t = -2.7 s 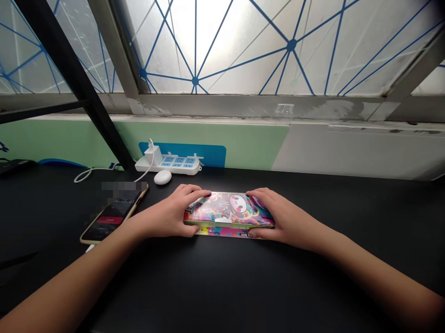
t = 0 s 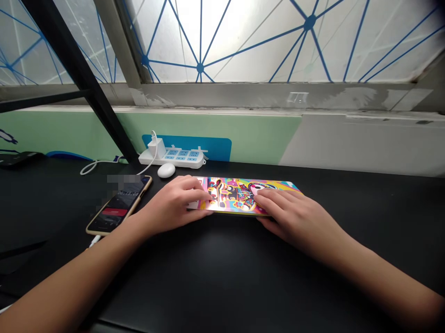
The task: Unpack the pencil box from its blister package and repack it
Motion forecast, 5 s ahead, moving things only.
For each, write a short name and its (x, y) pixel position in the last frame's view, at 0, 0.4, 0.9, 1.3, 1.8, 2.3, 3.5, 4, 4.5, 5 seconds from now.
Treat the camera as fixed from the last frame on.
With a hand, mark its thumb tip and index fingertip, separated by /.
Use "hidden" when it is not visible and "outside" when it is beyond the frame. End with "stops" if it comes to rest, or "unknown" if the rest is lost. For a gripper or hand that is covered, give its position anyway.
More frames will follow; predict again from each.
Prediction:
printed cardboard backing card: (243, 196) (239, 197) (242, 198) (238, 196) (239, 197) (246, 196) (262, 196) (269, 193) (267, 192) (277, 189)
clear plastic blister tray: hidden hidden hidden hidden hidden (181, 194) (197, 198) (200, 205) (199, 208) (212, 205)
left hand: (209, 208)/(211, 202) (189, 183)/(191, 170) (186, 186)/(190, 171) (186, 180)/(189, 171) (189, 178)/(190, 162) (191, 177)/(190, 161) (201, 191)/(206, 182) (205, 193)/(209, 181) (210, 217)/(210, 183) (201, 207)/(208, 182)
right hand: (262, 213)/(252, 202) (257, 219)/(254, 202) (286, 187)/(285, 182) (286, 194)/(280, 184) (288, 194)/(281, 183) (298, 191)/(288, 180) (257, 213)/(242, 192) (242, 217)/(229, 196) (212, 212)/(204, 205) (225, 215)/(218, 209)

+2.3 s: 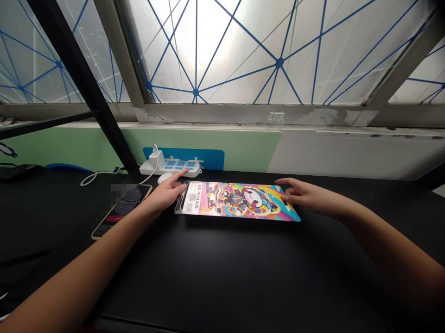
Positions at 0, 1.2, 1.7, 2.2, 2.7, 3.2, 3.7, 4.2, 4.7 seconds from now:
printed cardboard backing card: (238, 201) (251, 200) (257, 197) (255, 196) (264, 192) (296, 199) (303, 205) (298, 201) (320, 197)
clear plastic blister tray: (179, 200) (195, 202) (197, 209) (195, 211) (206, 208) (220, 197) (219, 197) (220, 194) (217, 190)
left hand: (189, 185)/(187, 170) (198, 196)/(203, 189) (202, 198)/(205, 188) (206, 220)/(206, 190) (198, 211)/(204, 189) (185, 205)/(197, 188) (185, 206)/(193, 187) (203, 203)/(211, 187) (196, 200)/(202, 184)
right hand: (281, 194)/(274, 185) (247, 215)/(234, 197) (234, 219)/(223, 201) (208, 215)/(201, 209) (219, 217)/(213, 212) (257, 216)/(253, 211) (258, 215)/(247, 202) (274, 206)/(248, 189) (297, 197)/(267, 182)

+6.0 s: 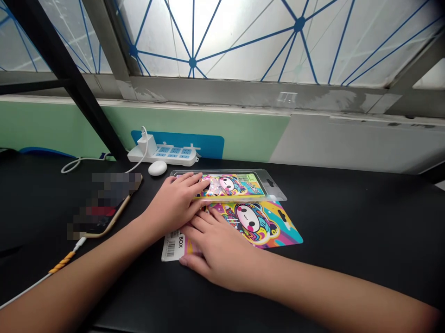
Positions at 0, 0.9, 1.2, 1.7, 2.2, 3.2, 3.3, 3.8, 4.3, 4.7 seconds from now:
colorful cartoon pencil box with green body: (225, 185) (225, 185) (225, 185) (225, 185) (225, 185) (221, 183) (221, 183) (214, 182) (238, 221) (240, 233)
left hand: (205, 198)/(209, 183) (205, 192)/(208, 182) (194, 185)/(196, 175) (193, 186)/(194, 176) (190, 184)/(193, 176) (192, 188)/(193, 165) (192, 188)/(190, 160) (192, 188)/(193, 158) (199, 222)/(211, 216) (181, 258)/(190, 221)
right hand: (179, 260)/(177, 232) (180, 251)/(183, 235) (185, 262)/(185, 236) (185, 267)/(183, 233) (217, 202)/(217, 207) (239, 195)/(241, 176) (239, 194)/(242, 175) (243, 187)/(242, 170) (285, 226)/(280, 219) (273, 254)/(269, 231)

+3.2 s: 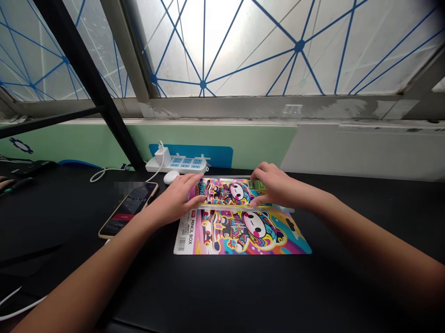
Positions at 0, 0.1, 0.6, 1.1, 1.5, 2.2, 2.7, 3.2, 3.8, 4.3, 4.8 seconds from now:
colorful cartoon pencil box with green body: (231, 191) (231, 191) (225, 191) (249, 228) (250, 239) (257, 255) (259, 254) (252, 243) (251, 235) stops
left hand: (204, 196)/(204, 175) (204, 196)/(202, 170) (203, 196)/(204, 168) (211, 228)/(222, 222) (194, 263)/(203, 227) (197, 267)/(198, 207) (196, 265)/(196, 209) (192, 236)/(200, 224) (198, 237)/(184, 237) (200, 257)/(195, 218) (201, 259)/(196, 207)
right hand: (249, 203)/(250, 184) (249, 203)/(251, 184) (252, 196)/(251, 179) (296, 235)/(290, 228) (285, 264)/(280, 240) (303, 233)/(305, 235) (309, 232)/(303, 233) (299, 259)/(286, 232) (292, 227)/(282, 217) (290, 224)/(281, 215) (248, 218)/(242, 219)

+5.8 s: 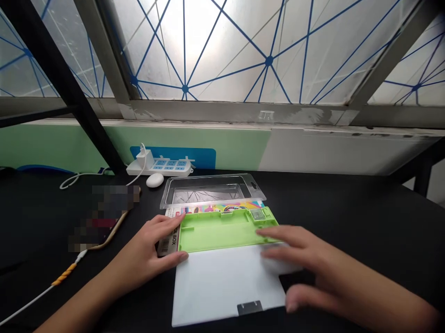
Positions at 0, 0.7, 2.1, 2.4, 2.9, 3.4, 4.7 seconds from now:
colorful cartoon pencil box with green body: (228, 235) (230, 234) (213, 186) (213, 188) (211, 188) (211, 188) (208, 199)
printed cardboard backing card: (219, 207) (219, 207) (219, 207) (219, 207) (219, 207) (221, 229) (284, 218)
left hand: (181, 248)/(184, 214) (168, 243)/(179, 210) (187, 194)/(177, 175) (187, 195)/(180, 178) (196, 207)/(194, 182) (184, 199)/(198, 185) (176, 209)/(202, 197)
right hand: (280, 303)/(260, 255) (281, 239)/(271, 213) (245, 194)/(245, 180) (244, 197)/(242, 185) (237, 227)/(230, 216) (231, 286)/(213, 226) (268, 197)/(279, 206)

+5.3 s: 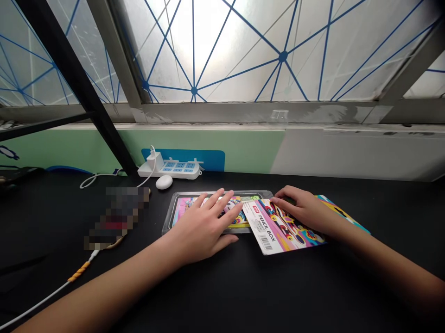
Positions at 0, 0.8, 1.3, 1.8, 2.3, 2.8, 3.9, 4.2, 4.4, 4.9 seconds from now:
colorful cartoon pencil box with green body: (219, 212) (210, 224) (210, 225) (209, 224) (210, 225) (212, 228) (232, 230) stops
printed cardboard backing card: (305, 224) (316, 237) (324, 240) (326, 239) (322, 246) (322, 259) (325, 237) (317, 239) (317, 237) (274, 232)
clear plastic blister tray: (219, 213) (213, 225) (214, 226) (215, 225) (215, 226) (216, 228) (234, 226) (228, 227) (225, 226) (186, 226)
left hand: (235, 238)/(239, 206) (230, 259)/(237, 222) (237, 260)/(237, 225) (229, 252)/(236, 226) (231, 250)/(237, 226) (243, 265)/(243, 222) (169, 170)/(189, 178) stops
right hand: (271, 198)/(274, 204) (279, 207)/(300, 217) (268, 208)/(276, 217) (274, 210)/(291, 217) (272, 211)/(287, 220) (264, 210)/(276, 223) (277, 208)/(282, 209) (270, 208)/(270, 206) (263, 207)/(260, 200) (216, 203)/(220, 190)

